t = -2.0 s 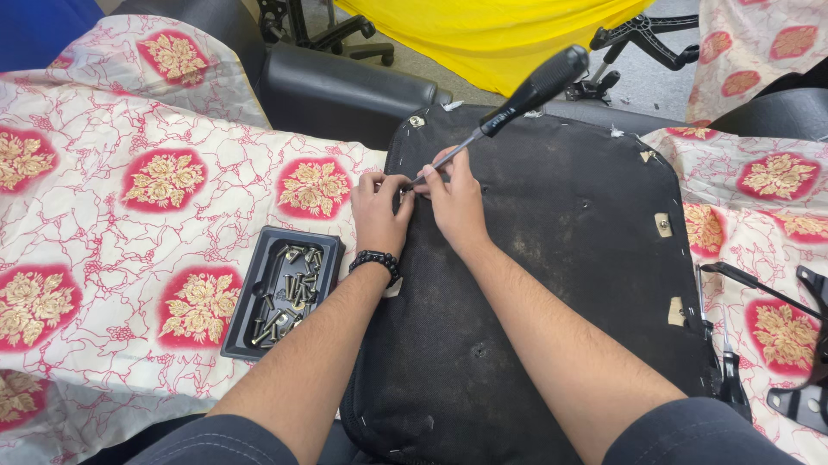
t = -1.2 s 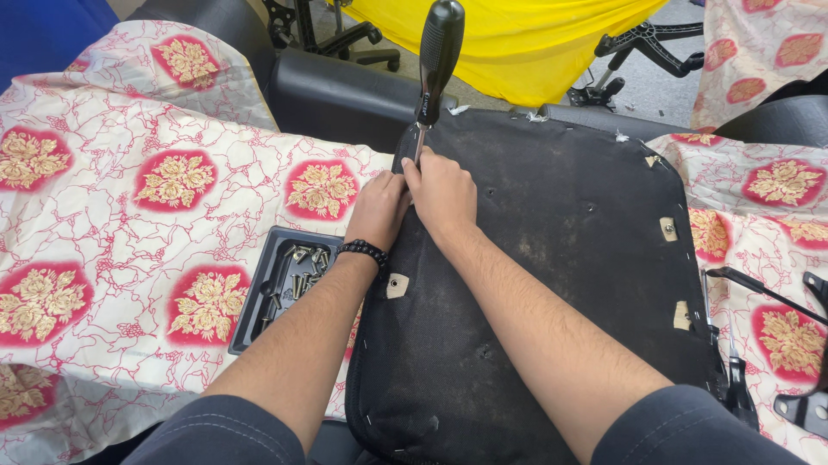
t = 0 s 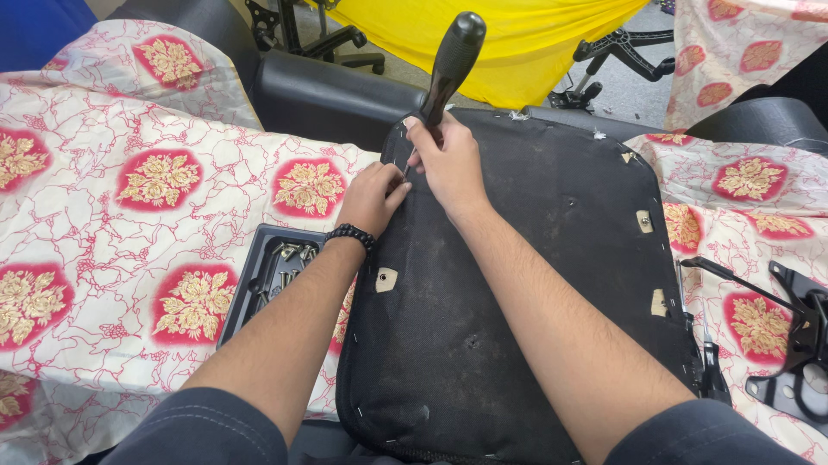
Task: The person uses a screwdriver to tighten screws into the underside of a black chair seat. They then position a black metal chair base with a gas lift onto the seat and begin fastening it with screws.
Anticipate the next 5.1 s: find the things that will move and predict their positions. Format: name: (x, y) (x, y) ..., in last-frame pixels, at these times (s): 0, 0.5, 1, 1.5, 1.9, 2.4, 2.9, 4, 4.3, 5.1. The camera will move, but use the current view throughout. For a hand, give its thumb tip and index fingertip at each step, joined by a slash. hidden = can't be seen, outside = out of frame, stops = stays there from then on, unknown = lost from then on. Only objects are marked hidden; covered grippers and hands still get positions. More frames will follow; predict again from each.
right hand: (409, 121)/(409, 133) (403, 122)/(408, 122) (427, 108)/(428, 95) (431, 112)/(425, 99) (426, 114)/(415, 99) (426, 111)/(424, 101) (441, 113)/(445, 101) (434, 116)/(422, 99) (424, 121)/(423, 109) (417, 132)/(412, 131)

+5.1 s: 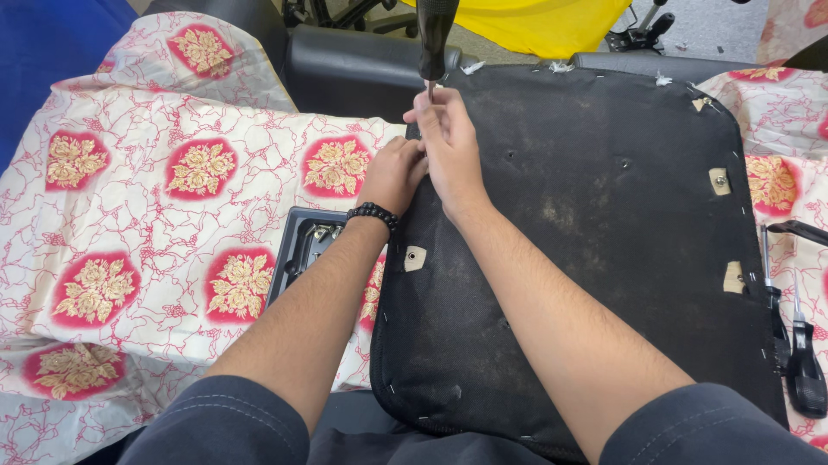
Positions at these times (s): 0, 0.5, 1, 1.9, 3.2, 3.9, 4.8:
large black-handled flathead screwdriver: (432, 70) (428, 72) (432, 65) (412, 71) (521, 145) (520, 180) (520, 180)
right hand: (421, 95)/(418, 94) (416, 113)/(423, 115) (420, 115)/(422, 106) (414, 127)/(417, 121) (500, 186)/(490, 191) (545, 226)/(537, 230) (542, 226)/(538, 228)

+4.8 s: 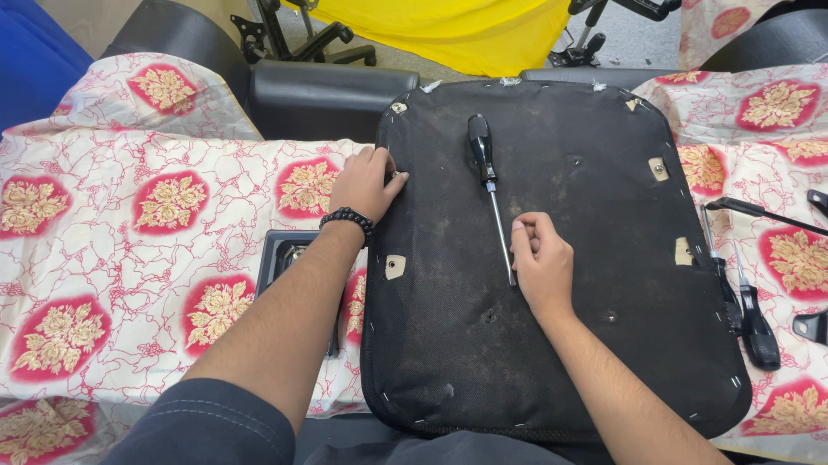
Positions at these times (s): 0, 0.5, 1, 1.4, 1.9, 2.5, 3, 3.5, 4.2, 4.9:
left hand: (403, 178)/(388, 173) (408, 169)/(396, 156) (405, 177)/(393, 162) (409, 171)/(392, 157) (404, 175)/(395, 158) (411, 168)/(390, 164) (399, 178)/(397, 170) (411, 180)/(410, 165) (405, 172)/(391, 173) (406, 173)/(400, 171)

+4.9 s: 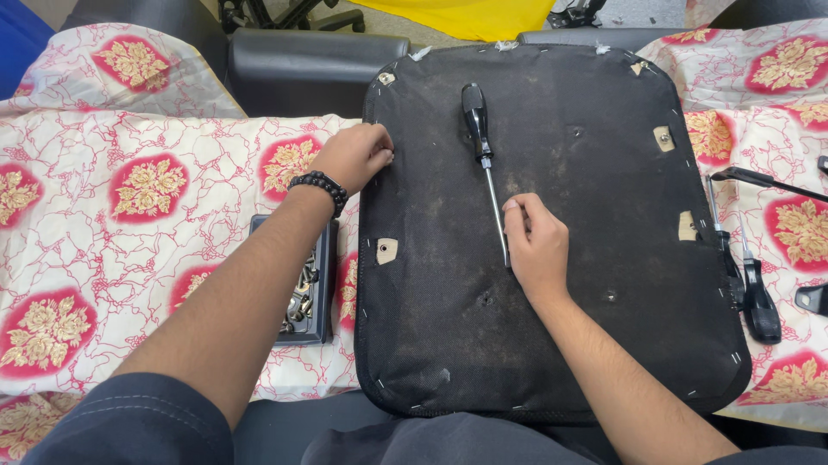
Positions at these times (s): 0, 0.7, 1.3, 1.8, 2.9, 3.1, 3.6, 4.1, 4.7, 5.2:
left hand: (393, 152)/(387, 150) (398, 150)/(384, 136) (399, 154)/(384, 144) (397, 155)/(383, 147) (390, 156)/(385, 147) (393, 153)/(377, 142) (388, 161)/(388, 154) (395, 131)/(364, 151) (397, 147)/(370, 151) (393, 139)/(363, 158)

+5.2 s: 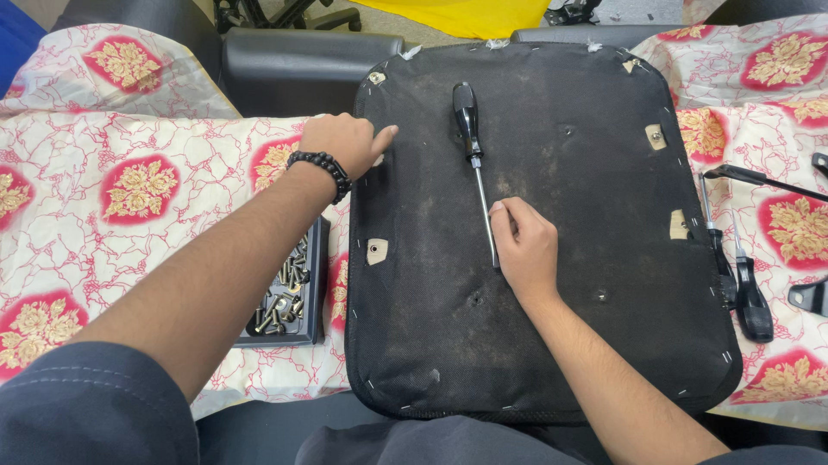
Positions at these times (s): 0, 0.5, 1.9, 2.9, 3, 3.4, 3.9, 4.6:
left hand: (384, 138)/(355, 157) (384, 143)/(366, 148) (383, 161)/(381, 144) (382, 157)/(378, 142) (382, 155)/(379, 143) (391, 151)/(365, 147) (385, 146)/(368, 152) (393, 148)/(372, 137)

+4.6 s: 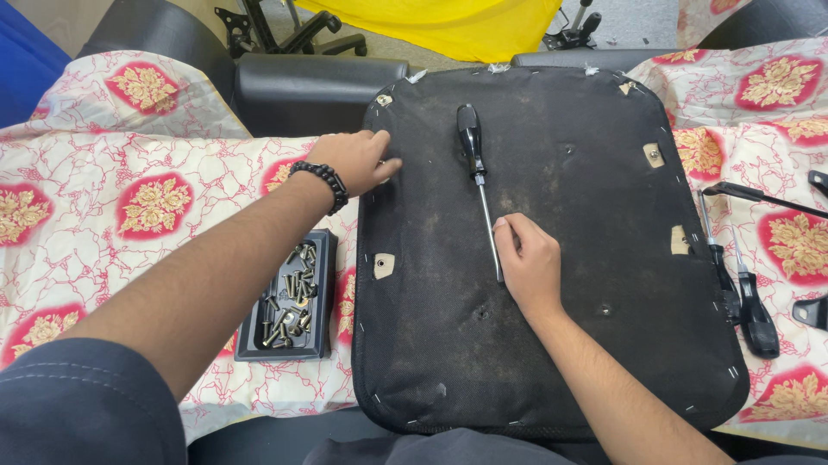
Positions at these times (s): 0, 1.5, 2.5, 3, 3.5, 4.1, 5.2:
large black-handled flathead screwdriver: (479, 180) (479, 180) (479, 180) (479, 180) (479, 180) (479, 180) (575, 162)
left hand: (396, 164)/(376, 153) (381, 167)/(377, 161) (380, 159)/(376, 168) (380, 167)/(370, 168) (386, 142)/(372, 152) (311, 221)/(308, 221) (539, 209)/(533, 206)
right hand: (503, 222)/(497, 233) (501, 222)/(494, 234) (501, 220)/(494, 233) (501, 220)/(495, 231) (504, 222)/(497, 235) (499, 221)/(496, 230) (568, 191)/(562, 196)

